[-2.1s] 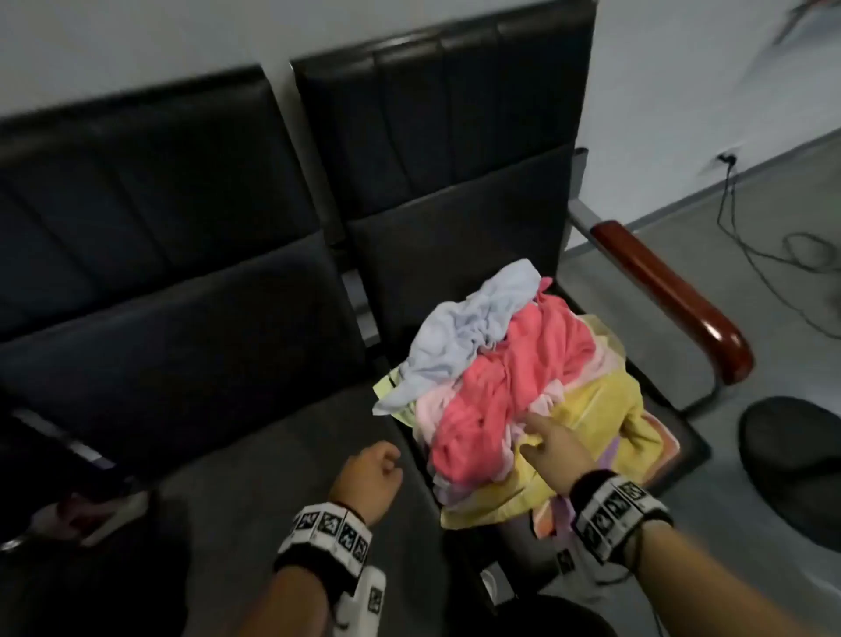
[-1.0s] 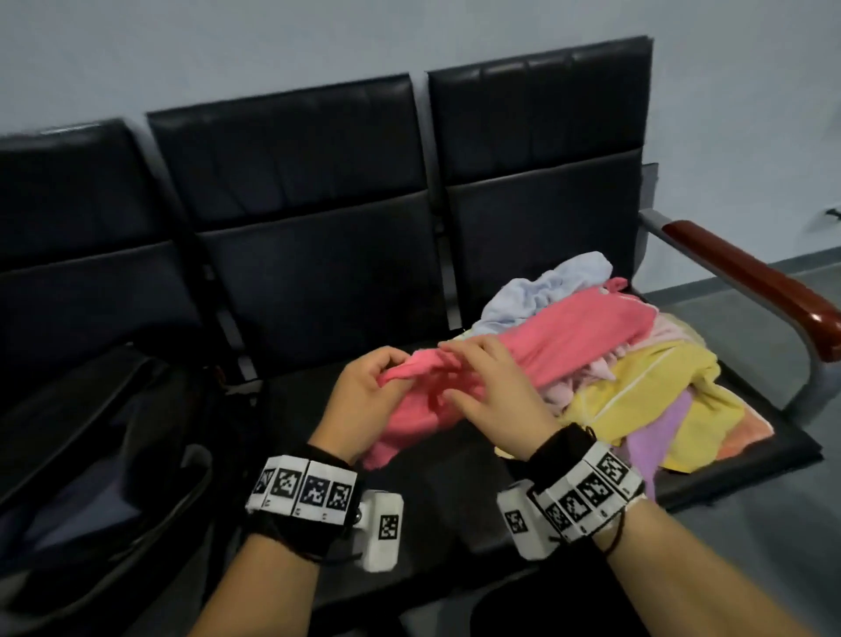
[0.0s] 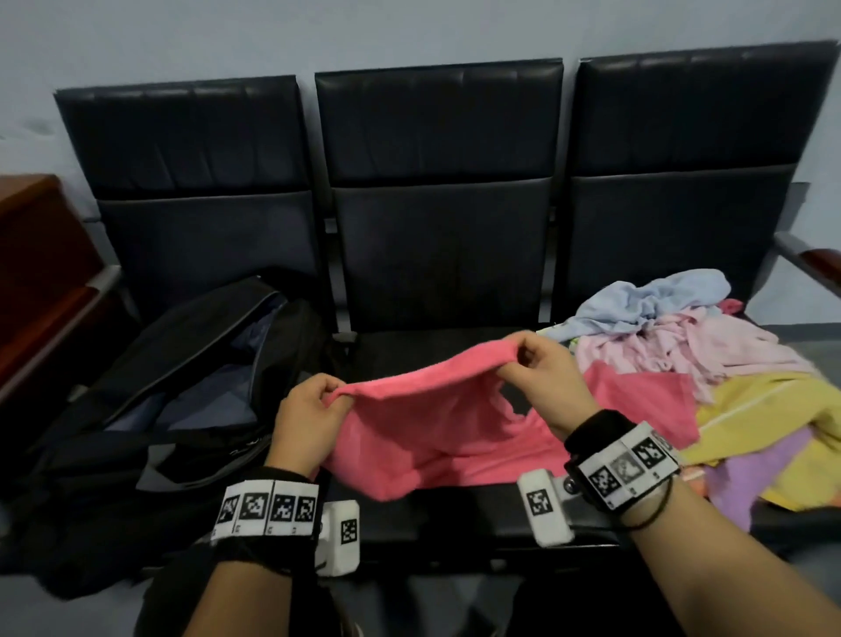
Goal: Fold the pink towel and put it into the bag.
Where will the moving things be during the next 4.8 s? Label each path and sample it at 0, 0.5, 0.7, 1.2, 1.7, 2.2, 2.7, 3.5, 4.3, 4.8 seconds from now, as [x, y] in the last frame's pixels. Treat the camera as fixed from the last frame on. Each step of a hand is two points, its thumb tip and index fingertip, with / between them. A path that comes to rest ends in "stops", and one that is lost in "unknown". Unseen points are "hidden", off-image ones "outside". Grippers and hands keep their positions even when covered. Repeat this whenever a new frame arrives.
pink towel: [480, 433] [458, 443] [445, 441] [420, 441] [458, 446] [449, 434] [416, 370] [438, 433] [442, 456] [407, 435]
left hand: [349, 401]/[354, 397] [432, 371]/[433, 366] [412, 361]/[410, 367] [210, 323]/[214, 331] [387, 355]/[413, 348] [412, 350]/[414, 350] [359, 296]/[358, 303] [426, 363]/[439, 340] [434, 392]/[451, 381] [372, 353]/[390, 340]
right hand: [495, 367]/[494, 358] [432, 376]/[432, 373] [431, 392]/[433, 390] [538, 393]/[538, 395] [456, 352]/[458, 362] [445, 379]/[443, 380] [485, 372]/[486, 372] [464, 381]/[452, 382] [447, 404]/[445, 401] [475, 480]/[477, 483]

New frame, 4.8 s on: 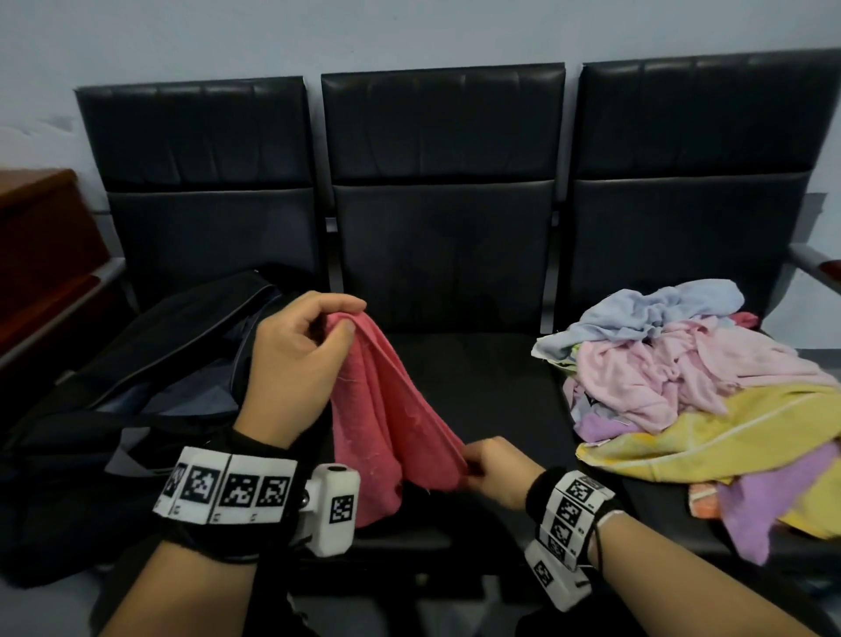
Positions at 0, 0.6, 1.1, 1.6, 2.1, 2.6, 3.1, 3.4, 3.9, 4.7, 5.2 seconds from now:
pink towel: [384, 420] [386, 395] [422, 364] [423, 368] [434, 370] [437, 445] [437, 429] [437, 428] [439, 432] [405, 444] [403, 442]
left hand: [345, 322]/[364, 306] [256, 290]/[272, 271] [211, 266]/[227, 247] [286, 290]/[299, 279] [305, 370]/[320, 361] [323, 470]/[335, 464] [340, 399]/[349, 393] [344, 389]/[351, 382] [343, 456]/[352, 437] [369, 434]/[375, 433] [358, 460]/[375, 432]
right hand: [460, 481]/[462, 485] [519, 366]/[512, 366] [599, 253]/[601, 238] [544, 252]/[541, 250] [558, 372]/[555, 367] [557, 448]/[557, 447] [531, 382]/[528, 383] [520, 372]/[517, 371] [527, 428]/[539, 432] [392, 435]/[396, 412] [418, 474]/[402, 458]

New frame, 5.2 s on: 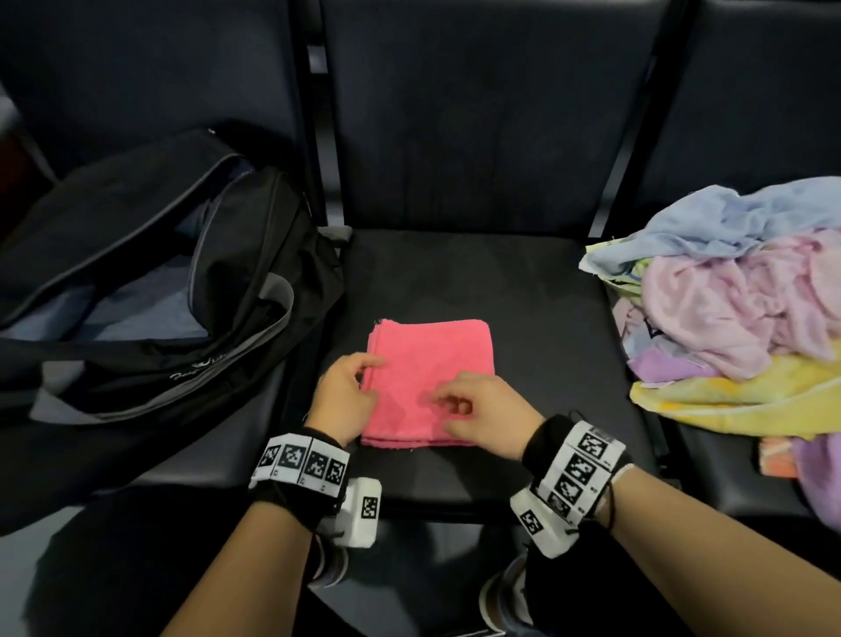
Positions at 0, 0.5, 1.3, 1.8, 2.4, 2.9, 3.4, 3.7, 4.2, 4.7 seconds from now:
pink towel: [424, 381] [428, 371] [439, 369] [447, 395] [449, 401] [431, 398] [166, 264] [157, 270] [207, 281] [246, 247]
left hand: [367, 397]/[389, 366] [432, 442]/[430, 401] [385, 406]/[382, 401] [396, 380]/[389, 392] [389, 397]/[384, 381] [442, 395]/[435, 346] [180, 283]/[169, 247] [138, 267]/[146, 261] [207, 264]/[199, 292] [242, 253]/[245, 241]
right hand: [445, 424]/[425, 403] [479, 418]/[458, 405] [499, 387]/[493, 375] [498, 374]/[500, 359] [494, 392]/[504, 378] [446, 348]/[409, 332] [168, 196]/[141, 147] [210, 204]/[214, 187] [264, 198]/[249, 180] [249, 141]/[197, 108]

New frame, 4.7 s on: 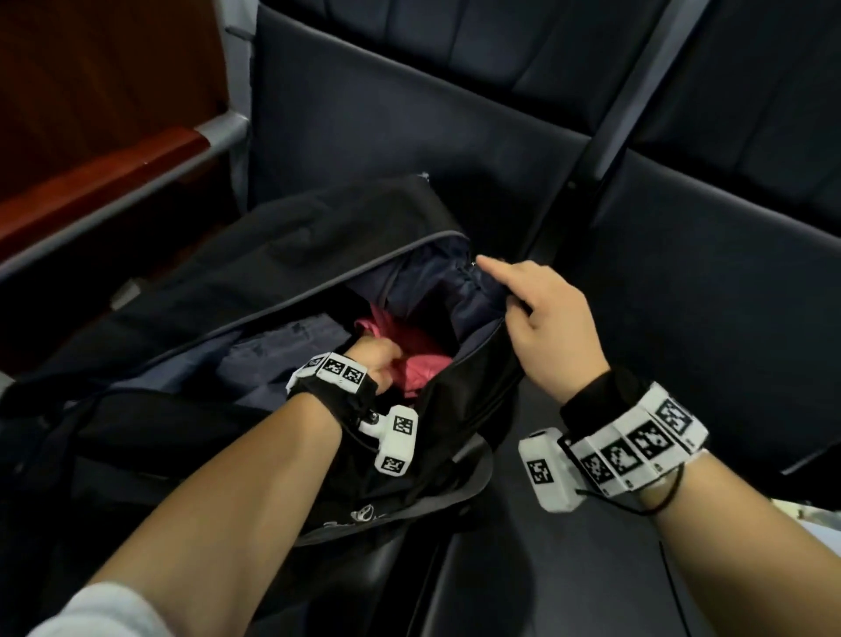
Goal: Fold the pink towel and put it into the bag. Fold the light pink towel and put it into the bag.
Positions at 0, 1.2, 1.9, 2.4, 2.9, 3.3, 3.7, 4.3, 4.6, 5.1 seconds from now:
pink towel: [410, 357] [392, 353] stops
left hand: [403, 361]/[411, 350] [759, 513]/[799, 532] outside outside outside outside outside outside outside outside
right hand: [517, 306]/[481, 255] outside outside outside unknown

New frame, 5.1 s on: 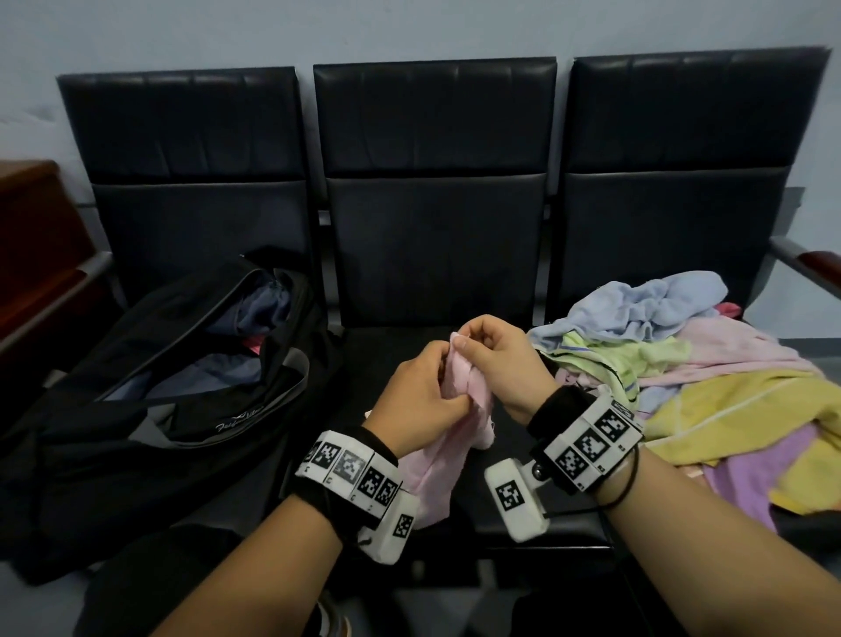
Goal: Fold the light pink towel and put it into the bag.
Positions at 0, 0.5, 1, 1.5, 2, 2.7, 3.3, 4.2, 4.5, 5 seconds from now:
light pink towel: [449, 440] [447, 449] [449, 411] [460, 436] [461, 440] [417, 373] [426, 429] [423, 443] [411, 432] [382, 391]
left hand: [473, 396]/[468, 358] [385, 366]/[407, 364] [318, 379]/[340, 379] [405, 358]/[438, 357] [451, 360]/[450, 366] [304, 287]/[311, 299] [405, 363]/[417, 341] [428, 366]/[440, 359] [392, 339]/[411, 333] [298, 291]/[313, 280]
right hand: [455, 336]/[454, 340] [461, 408]/[452, 381] [530, 317]/[527, 322] [469, 353]/[474, 372] [500, 382]/[493, 388] [552, 373]/[542, 378] [450, 380]/[451, 377] [433, 368]/[427, 366] [447, 440]/[461, 443] [507, 374]/[507, 376]

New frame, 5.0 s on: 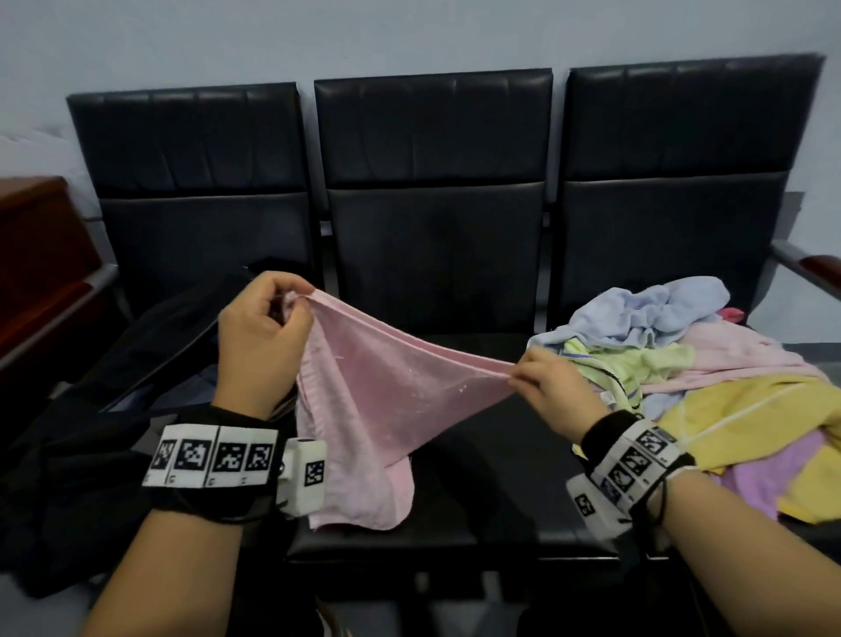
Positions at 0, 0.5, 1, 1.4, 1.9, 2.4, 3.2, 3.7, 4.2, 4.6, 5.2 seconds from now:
light pink towel: [381, 401] [420, 378] [423, 392] [421, 300] [431, 451] [438, 455] [436, 450] [458, 466] [412, 468] [409, 467] [410, 456]
left hand: [297, 301]/[311, 291] [264, 298]/[279, 288] [275, 299]/[293, 293] [272, 253]/[286, 246] [320, 456]/[332, 458] [336, 424]/[345, 420] [346, 456]/[356, 446] [367, 465]/[379, 459] [379, 463]/[375, 448] [374, 473]/[385, 443] [419, 504]/[408, 492]
right hand: [507, 383]/[507, 384] [537, 323]/[543, 320] [549, 278]/[546, 282] [554, 229]/[546, 222] [545, 440]/[548, 443] [529, 406]/[530, 409] [516, 440]/[529, 444] [527, 442]/[522, 436] [408, 463]/[411, 437] [430, 478]/[416, 459] [447, 498]/[426, 492]

